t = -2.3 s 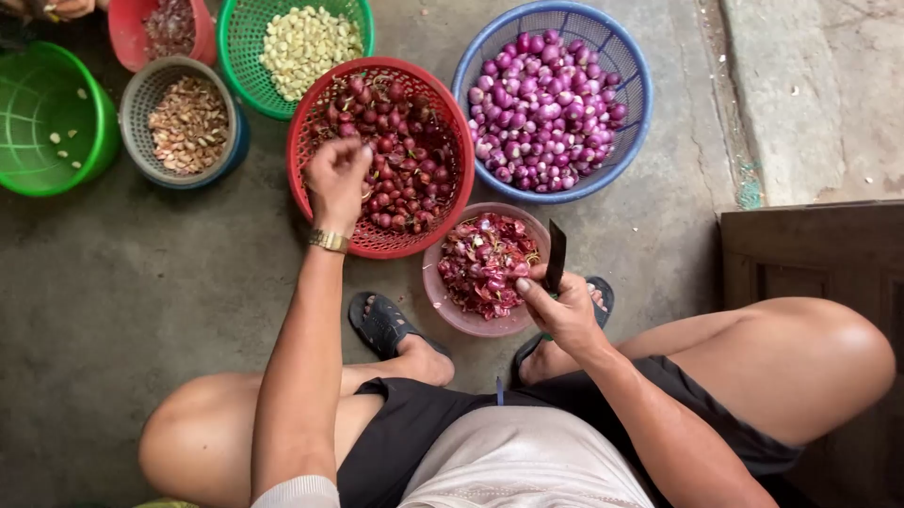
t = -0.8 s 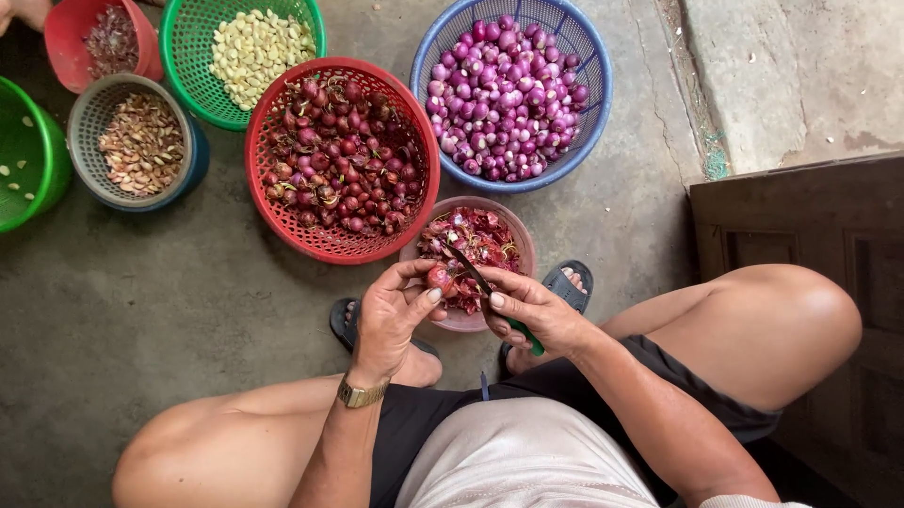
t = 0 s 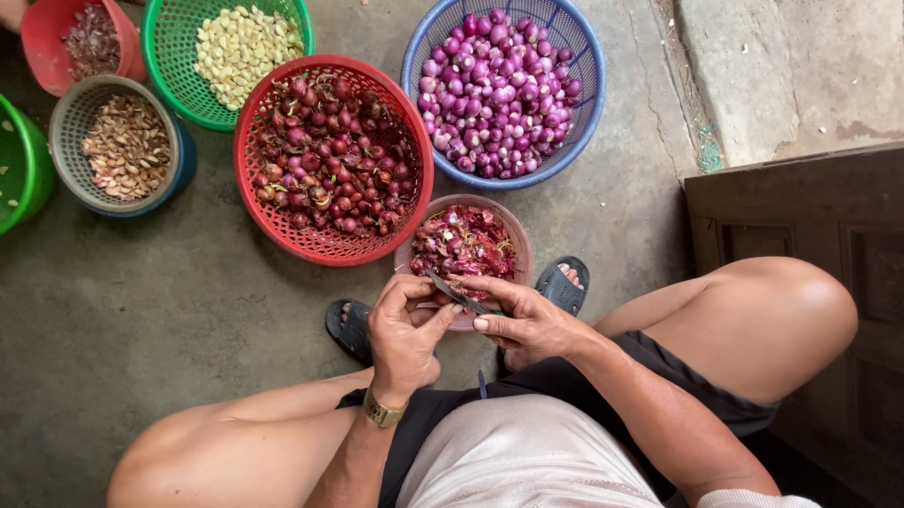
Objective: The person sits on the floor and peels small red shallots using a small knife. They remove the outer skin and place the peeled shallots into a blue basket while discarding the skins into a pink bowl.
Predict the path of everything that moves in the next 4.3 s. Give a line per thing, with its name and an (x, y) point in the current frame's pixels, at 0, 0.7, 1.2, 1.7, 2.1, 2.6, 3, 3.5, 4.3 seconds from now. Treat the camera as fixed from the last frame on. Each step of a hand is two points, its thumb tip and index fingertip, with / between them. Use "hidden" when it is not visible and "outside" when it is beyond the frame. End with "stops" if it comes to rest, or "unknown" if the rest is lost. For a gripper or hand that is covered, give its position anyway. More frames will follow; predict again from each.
small knife with green handle: (480, 310) (480, 308) (494, 309) (507, 304) (488, 316) (485, 313) (484, 310) (504, 313) (488, 318)
small red shallot: (439, 298) (439, 300) (457, 293) (440, 284) (441, 289) (444, 290) (450, 299) (452, 288) (447, 289)
left hand: (463, 304)/(438, 293) (459, 307)/(444, 295) (452, 297)/(450, 277) (431, 291)/(437, 262) (449, 294)/(436, 274) (463, 303)/(438, 287) (467, 306)/(444, 294) (452, 299)/(441, 272) (459, 302)/(434, 283)
right hand: (480, 323)/(458, 277) (479, 323)/(458, 287) (484, 309)/(472, 278) (496, 287)/(487, 256) (490, 319)/(466, 269) (488, 332)/(462, 283) (483, 324)/(462, 287) (491, 300)/(482, 274) (492, 320)/(464, 271)

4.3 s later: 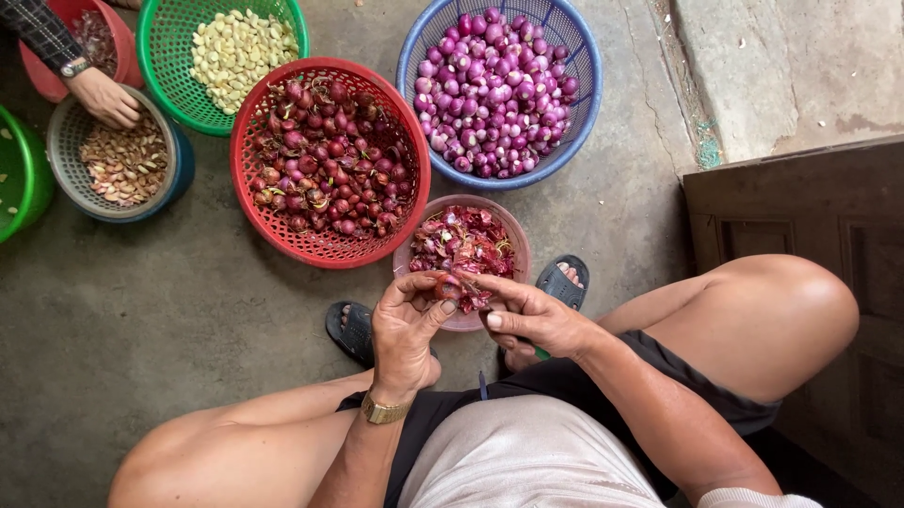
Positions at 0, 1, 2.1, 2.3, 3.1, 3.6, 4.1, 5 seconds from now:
small knife with green handle: (489, 317) (486, 318) (494, 310) (497, 301) (502, 299) (500, 289) (501, 286) (490, 299)
left hand: (459, 301)/(435, 283) (451, 301)/(439, 276) (452, 296)/(444, 273) (450, 298)/(444, 278) (453, 298)/(450, 271) (443, 291)/(446, 264) (422, 286)/(434, 258) (350, 229)/(352, 228)
right hand: (492, 320)/(465, 271) (491, 321)/(459, 267) (495, 314)/(469, 266) (498, 308)/(475, 272) (498, 299)/(474, 258) (500, 295)/(477, 255) (504, 276)/(483, 244) (470, 313)/(466, 250)

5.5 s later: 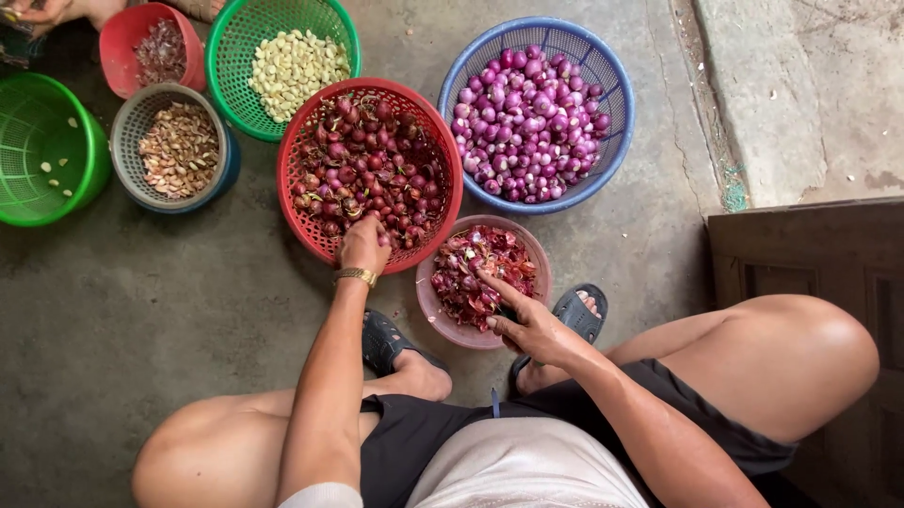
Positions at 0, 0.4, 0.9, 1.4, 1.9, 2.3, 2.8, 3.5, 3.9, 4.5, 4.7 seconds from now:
small knife with green handle: (503, 308) (504, 316) (507, 317) (491, 326) (490, 317) (490, 316) (512, 318) (493, 322) (502, 322) (493, 326) (494, 325)
small red shallot: hidden (439, 263) (446, 297) (454, 298) (459, 304) (466, 307) (456, 294) (454, 300) (476, 309) (461, 298) (459, 300)
left hand: (384, 244)/(381, 236) (448, 274)/(446, 244) (453, 313)/(444, 282) (462, 314)/(448, 289) (476, 312)/(457, 296) (481, 316)/(463, 299) (457, 304)/(450, 272) (471, 307)/(454, 292) (486, 319)/(474, 300) (466, 309)/(455, 286) (471, 311)/(459, 291)
right hand: (492, 320)/(479, 272) (502, 303)/(481, 262) (503, 308)/(484, 269) (494, 342)/(471, 290) (492, 326)/(475, 286) (497, 328)/(480, 296) (507, 308)/(492, 276) (496, 338)/(474, 292) (498, 322)/(484, 287) (499, 336)/(474, 290) (499, 337)/(473, 295)

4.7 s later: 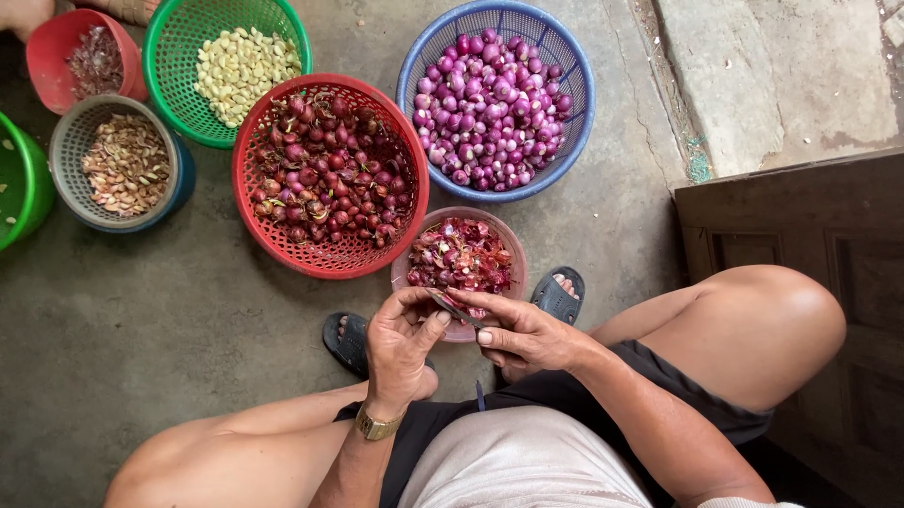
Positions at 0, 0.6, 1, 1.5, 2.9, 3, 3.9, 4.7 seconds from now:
small knife with green handle: (476, 323) (480, 327) (475, 323) (488, 324) (487, 326) (491, 321) (498, 291) (481, 302)
small red shallot: (438, 302) (445, 294) (439, 302) (447, 302) (449, 308) (446, 303) (474, 173) hidden
left hand: (451, 311)/(437, 292) (447, 307)/(435, 286) (457, 315)/(433, 302) (452, 314)/(441, 284) (450, 317)/(444, 285) (443, 311)/(440, 280) (426, 198)/(413, 165) (356, 216)/(351, 197)
right hand: (483, 335)/(453, 294) (487, 333)/(456, 279) (480, 334)/(452, 296) (492, 335)/(457, 277) (491, 333)/(459, 293) (492, 325)/(461, 284) (487, 271)/(475, 292) (460, 314)/(455, 303)

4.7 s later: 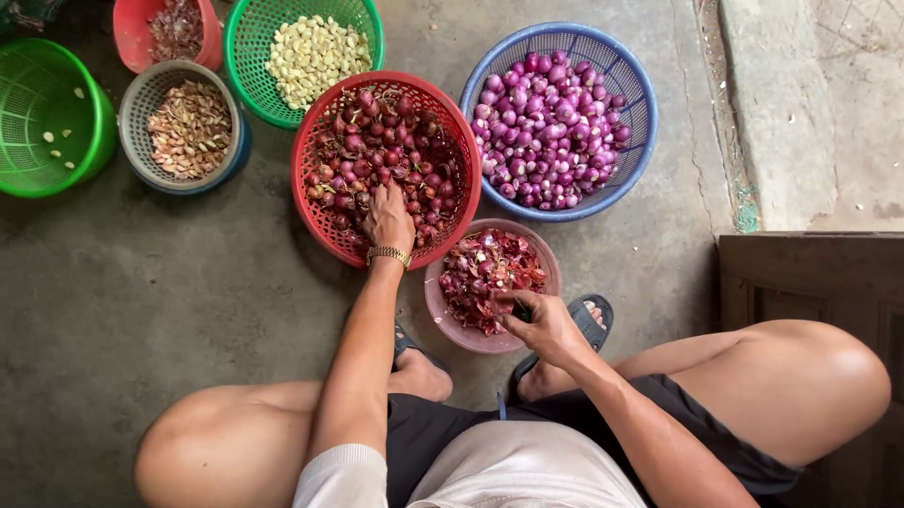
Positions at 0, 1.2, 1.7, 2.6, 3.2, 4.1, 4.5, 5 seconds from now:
small knife with green handle: (520, 310) (512, 331) (515, 325) (511, 332) (512, 327) (516, 332) (515, 331) (525, 333)
small red shallot: hidden (475, 303) (483, 309) (480, 302) (485, 314) (486, 300) (486, 303) (494, 306)
left hand: (401, 210)/(399, 190) (484, 321)/(470, 298) (495, 320)/(482, 305) (484, 309)/(467, 294) (507, 326)/(486, 311) (492, 314)/(479, 293) (489, 315)/(478, 296) (497, 318)/(487, 289)
right hand: (498, 319)/(494, 308) (513, 346)/(493, 297) (510, 341)/(495, 299) (513, 351)/(495, 300) (513, 341)/(496, 304) (518, 350)/(497, 299) (518, 342)/(495, 300) (526, 343)/(501, 285)

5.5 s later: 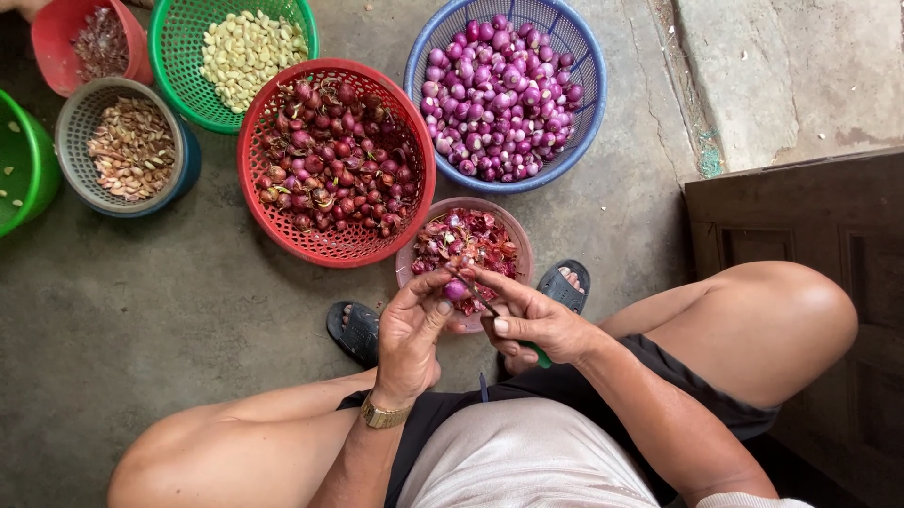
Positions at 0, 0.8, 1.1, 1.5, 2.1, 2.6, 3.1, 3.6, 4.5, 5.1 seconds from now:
small knife with green handle: (496, 313) (497, 307) (497, 297) (507, 284) (515, 284) (481, 281) (484, 292) (483, 305) (473, 307) (479, 301)
small red shallot: (455, 289) (444, 285) (439, 284) (431, 276) hidden hidden hidden hidden hidden hidden
small red shallot: hidden hidden hidden hidden hidden hidden (313, 211) (435, 277) (439, 299) (453, 301)
left hand: (450, 300)/(447, 276) (437, 294)/(438, 269) (433, 293)/(432, 271) (418, 283)/(424, 259) (371, 160)/(367, 150) (321, 221)/(313, 210) (320, 215)/(307, 212) (451, 295)/(437, 266) (457, 307)/(437, 295) (467, 311)/(452, 292)
right hand: (495, 324)/(464, 267) (495, 315)/(474, 274) (498, 309)/(479, 264) (506, 284)/(494, 240) (497, 272)/(491, 290) (460, 302)/(457, 290) (480, 305)/(465, 271) (479, 300)/(453, 258) (478, 318)/(454, 278) (482, 309)/(464, 280)

